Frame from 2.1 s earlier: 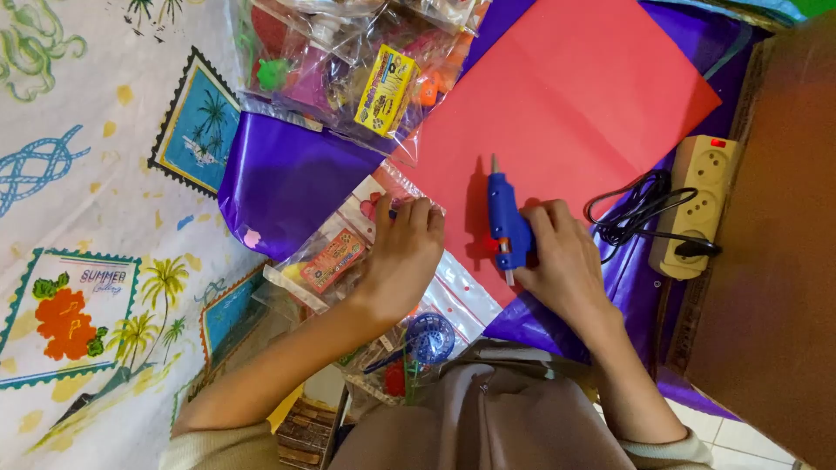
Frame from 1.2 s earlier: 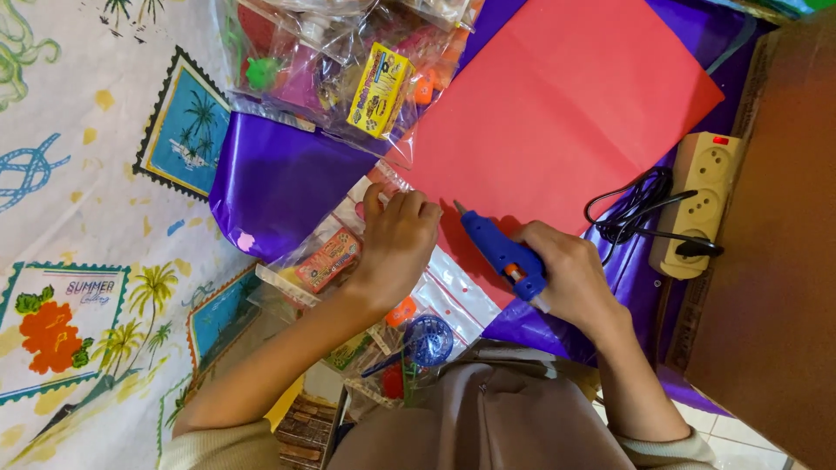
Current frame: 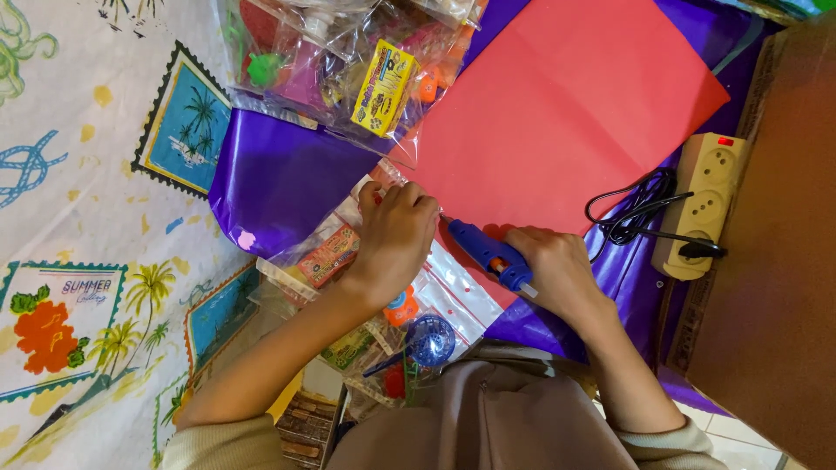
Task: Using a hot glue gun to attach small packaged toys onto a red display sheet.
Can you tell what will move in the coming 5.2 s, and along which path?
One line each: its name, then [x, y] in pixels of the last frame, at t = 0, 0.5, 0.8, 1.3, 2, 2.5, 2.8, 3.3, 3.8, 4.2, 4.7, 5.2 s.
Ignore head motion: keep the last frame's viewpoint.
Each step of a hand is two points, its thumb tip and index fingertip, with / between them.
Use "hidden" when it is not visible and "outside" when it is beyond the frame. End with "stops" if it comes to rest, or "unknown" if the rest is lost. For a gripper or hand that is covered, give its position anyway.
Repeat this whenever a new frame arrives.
blue hot glue gun: [490, 253] [490, 253] [488, 257] [508, 247] [497, 200] [503, 174] [529, 167] [452, 136] [489, 184] [517, 245] stops
left hand: [430, 214]/[436, 192] [437, 215]/[439, 198] [433, 218]/[438, 208] [427, 225]/[436, 217] [431, 229]/[431, 216] [431, 227]/[432, 209] [435, 234]/[431, 213] [428, 234]/[420, 218] [419, 231]/[427, 216] [426, 236]/[437, 214] [412, 243]/[402, 224] [292, 278]/[267, 254]
right hand: [488, 270]/[501, 244] [497, 267]/[508, 250] [500, 271]/[508, 252] [519, 262]/[529, 244] [510, 238]/[510, 202] [505, 217]/[515, 177] [478, 206]/[493, 170] [423, 191]/[433, 151] [472, 240]/[482, 197] [555, 271]/[538, 238] [586, 280]/[584, 238] [639, 323]/[661, 281]

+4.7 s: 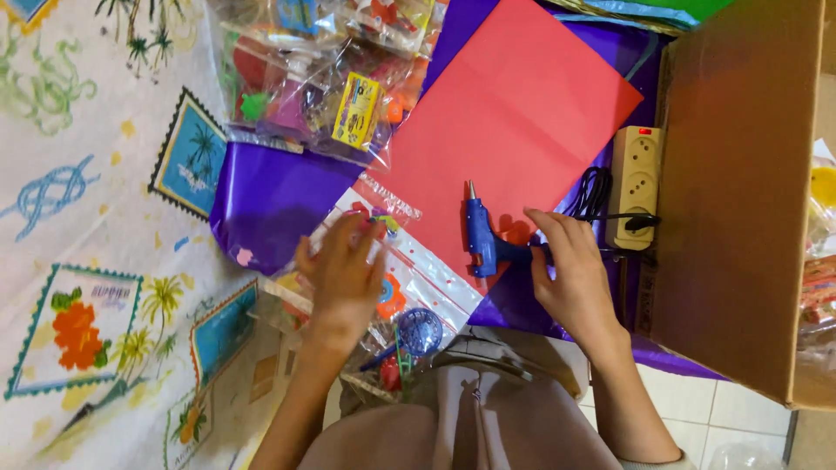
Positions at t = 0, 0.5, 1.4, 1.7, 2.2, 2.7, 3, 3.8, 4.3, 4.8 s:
packet with orange toy camera: [389, 295] [389, 295] [389, 295] [389, 295] [389, 295] [389, 295] [389, 295] [376, 284] [384, 261] [376, 288]
packet with blue toy racket: [409, 342] [409, 342] [409, 342] [409, 342] [409, 342] [395, 346] [396, 351] [416, 332] [448, 287] [416, 338]
left hand: [385, 240]/[374, 224] [282, 276]/[259, 253] [247, 334]/[144, 357] [261, 349]/[169, 349] [335, 329]/[339, 303] [302, 339]/[305, 341] [288, 349]/[301, 322] [285, 339]/[287, 321] [283, 343]/[287, 307] [272, 343]/[263, 303]
right hand: [538, 250]/[525, 210] [581, 270]/[587, 229] [571, 324]/[635, 287] [570, 329]/[618, 290] [553, 332]/[581, 294] [425, 372]/[384, 337] [416, 368]/[381, 335] [431, 344]/[414, 311] [453, 309]/[451, 305] [435, 353]/[416, 316]

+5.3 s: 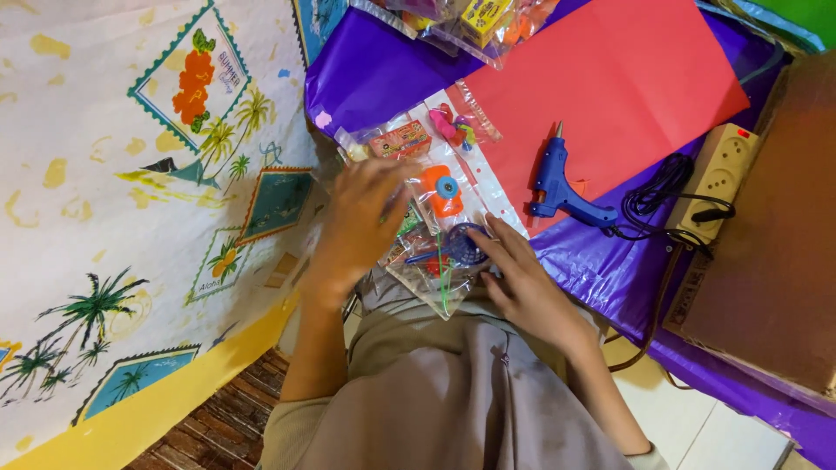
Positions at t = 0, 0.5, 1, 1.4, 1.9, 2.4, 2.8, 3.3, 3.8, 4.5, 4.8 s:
packet with yellow toy trumpet: hidden hidden hidden outside outside outside outside [820, 245] [794, 208] stops
packet with pink card toy: hidden hidden hidden hidden hidden outside hidden hidden hidden [818, 315] [791, 306]
left hand: [410, 193]/[426, 168] [440, 229]/[441, 197] [410, 187]/[428, 165] [484, 191]/[507, 166] [712, 327]/[804, 302] [733, 366]/[835, 373] [771, 380]/[799, 362] [720, 364]/[775, 365] [704, 355]/[751, 366] [709, 358]/[751, 371] [699, 357]/[744, 370]
right hand: [487, 277]/[467, 233] [476, 282]/[463, 240] [545, 286]/[544, 248] [635, 310]/[643, 258] outside outside [786, 328]/[764, 322] [763, 321]/[779, 310] outside outside/[835, 330] outside

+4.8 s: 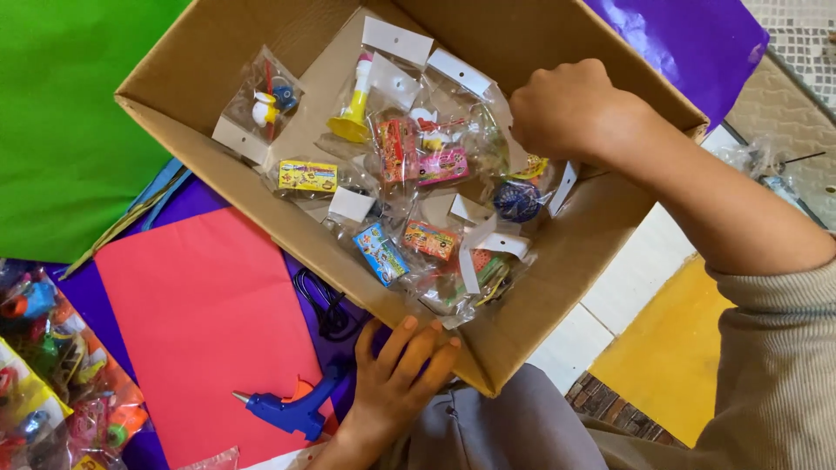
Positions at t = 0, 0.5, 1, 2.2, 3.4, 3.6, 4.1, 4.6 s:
blue hot glue gun: [287, 413] [287, 413] [287, 413] [287, 413] [287, 413] [287, 413] [276, 418] [246, 455]
packet with red, white and yellow toy: [438, 120] [438, 120] [436, 127] [502, 288] outside outside outside outside
left hand: [449, 347]/[453, 341] [447, 346]/[450, 342] [448, 351]/[451, 348] [464, 365]/[461, 334] outside outside outside outside
right hand: [537, 125]/[557, 132] [491, 138]/[505, 145] [509, 162]/[503, 155] [529, 237]/[506, 213] outside outside [324, 403]/[272, 400] [281, 454]/[259, 450]

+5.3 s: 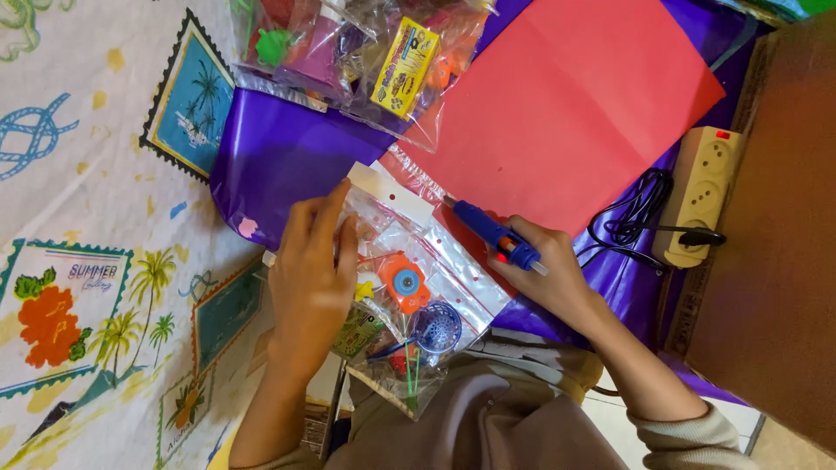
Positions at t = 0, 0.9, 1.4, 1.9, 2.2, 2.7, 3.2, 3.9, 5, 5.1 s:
blue hot glue gun: [495, 232] [494, 232] [492, 233] [495, 237] [496, 238] [497, 241] [489, 239] [514, 219] [487, 223] [488, 224]
packet with red, white and yellow toy: [374, 242] [372, 242] [372, 244] [373, 244] [373, 244] [382, 249] [392, 253] [443, 271] [450, 264] [450, 265]
left hand: [351, 225]/[348, 186] [345, 217]/[342, 185] [348, 221]/[342, 185] [350, 221]/[344, 184] [350, 220]/[347, 184] [357, 223]/[356, 187] [371, 223]/[367, 188] [435, 233]/[433, 203] [431, 224]/[443, 205] [428, 221]/[442, 204]

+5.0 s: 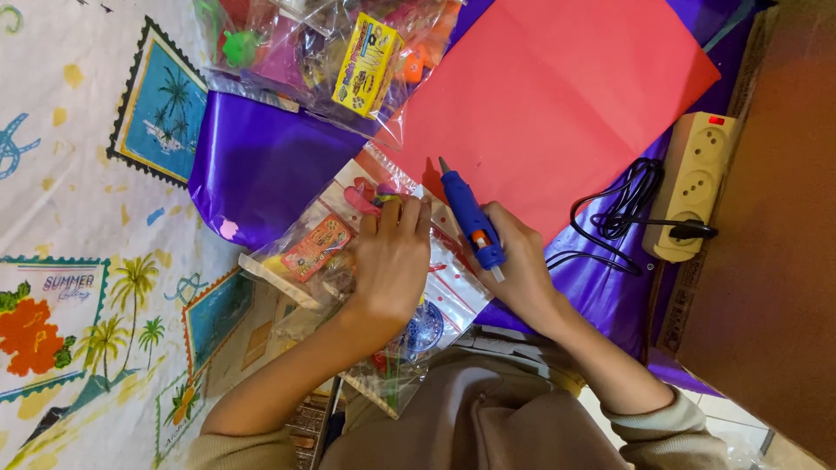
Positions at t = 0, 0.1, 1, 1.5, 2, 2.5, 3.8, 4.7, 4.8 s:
blue hot glue gun: [470, 218] [471, 219] [474, 213] [471, 216] [471, 216] [468, 214] [505, 229] [518, 248] [522, 254]
packet with red, white and yellow toy: [434, 261] [433, 262] [436, 261] [435, 260] [430, 265] [412, 268] [383, 273] [375, 268] [365, 269]
left hand: [414, 220]/[426, 200] [411, 218]/[425, 199] [422, 216]/[430, 198] [407, 213]/[418, 194] [406, 218]/[418, 207] [419, 195]/[409, 187] [432, 246]/[435, 227] [437, 227]/[435, 220] [435, 223]/[431, 221]
right hand: [465, 246]/[474, 226] [465, 246]/[475, 225] [466, 244]/[478, 226] [467, 242]/[475, 229] [467, 245]/[473, 229] [463, 243]/[473, 227] [492, 249]/[496, 241] [497, 262]/[508, 268] [496, 265]/[512, 278]

